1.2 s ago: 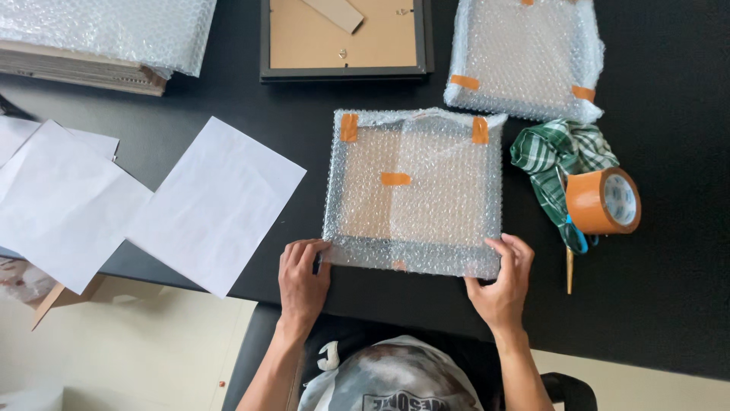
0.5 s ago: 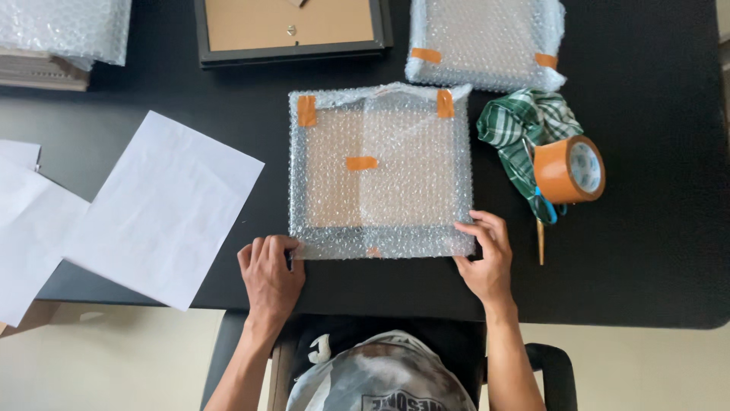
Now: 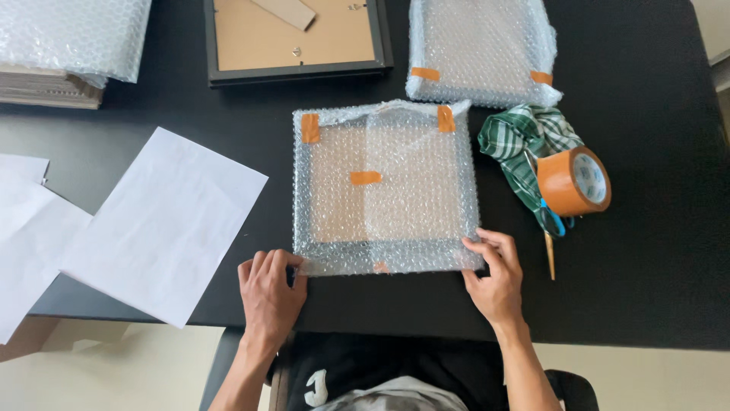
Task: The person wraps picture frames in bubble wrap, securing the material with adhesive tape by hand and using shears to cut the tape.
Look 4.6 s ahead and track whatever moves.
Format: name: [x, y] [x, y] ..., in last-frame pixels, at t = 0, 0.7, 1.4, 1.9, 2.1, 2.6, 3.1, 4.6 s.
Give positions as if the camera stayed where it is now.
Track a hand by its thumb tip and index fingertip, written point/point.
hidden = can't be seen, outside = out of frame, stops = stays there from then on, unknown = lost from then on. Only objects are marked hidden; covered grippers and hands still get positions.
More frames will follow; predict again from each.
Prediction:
roll of orange packing tape: [574, 182] [574, 182] [583, 177] [466, 233] [460, 238] [442, 254] [455, 300] [454, 295]
blue-handled scissors: [546, 207] [546, 207] [546, 207] [546, 207] [546, 207] [546, 207] [546, 207] [551, 240]
left hand: [298, 272]/[295, 269] [315, 276]/[319, 268] [367, 286]/[348, 299] [446, 258]/[426, 193] [438, 257]/[431, 227] [409, 237]/[404, 238] [432, 245]/[422, 242] [451, 286]/[437, 228]
right hand: [468, 262]/[464, 243] [457, 258]/[453, 250] [555, 194]/[575, 190] [466, 268]/[474, 247] [456, 274]/[460, 249] [433, 276]/[447, 262] [452, 275]/[451, 283] [550, 257]/[539, 223]

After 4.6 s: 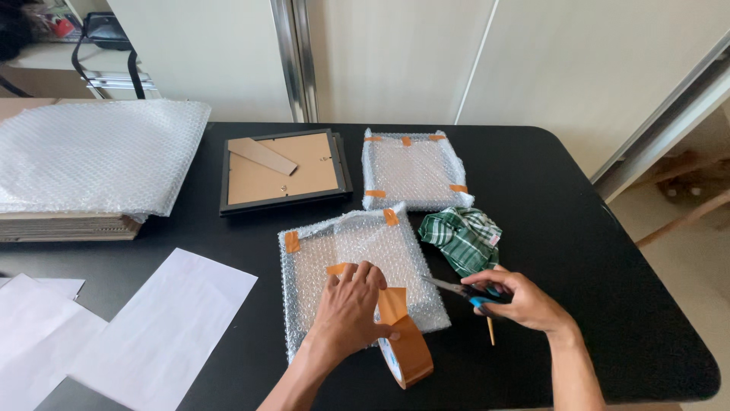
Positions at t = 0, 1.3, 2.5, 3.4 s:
roll of orange packing tape: [405, 348] [406, 353] [408, 338] [408, 327]
blue-handled scissors: [473, 293] [441, 300] [478, 265] [478, 265]
small strip of orange tape: hidden [394, 297] [367, 286] [378, 292]
left hand: [400, 338]/[382, 290] [399, 342]/[382, 292] [378, 321]/[360, 289] [378, 320]/[367, 301]
right hand: [476, 307]/[462, 282] [450, 321]/[429, 296] [409, 370]/[419, 305] [418, 376]/[419, 328]

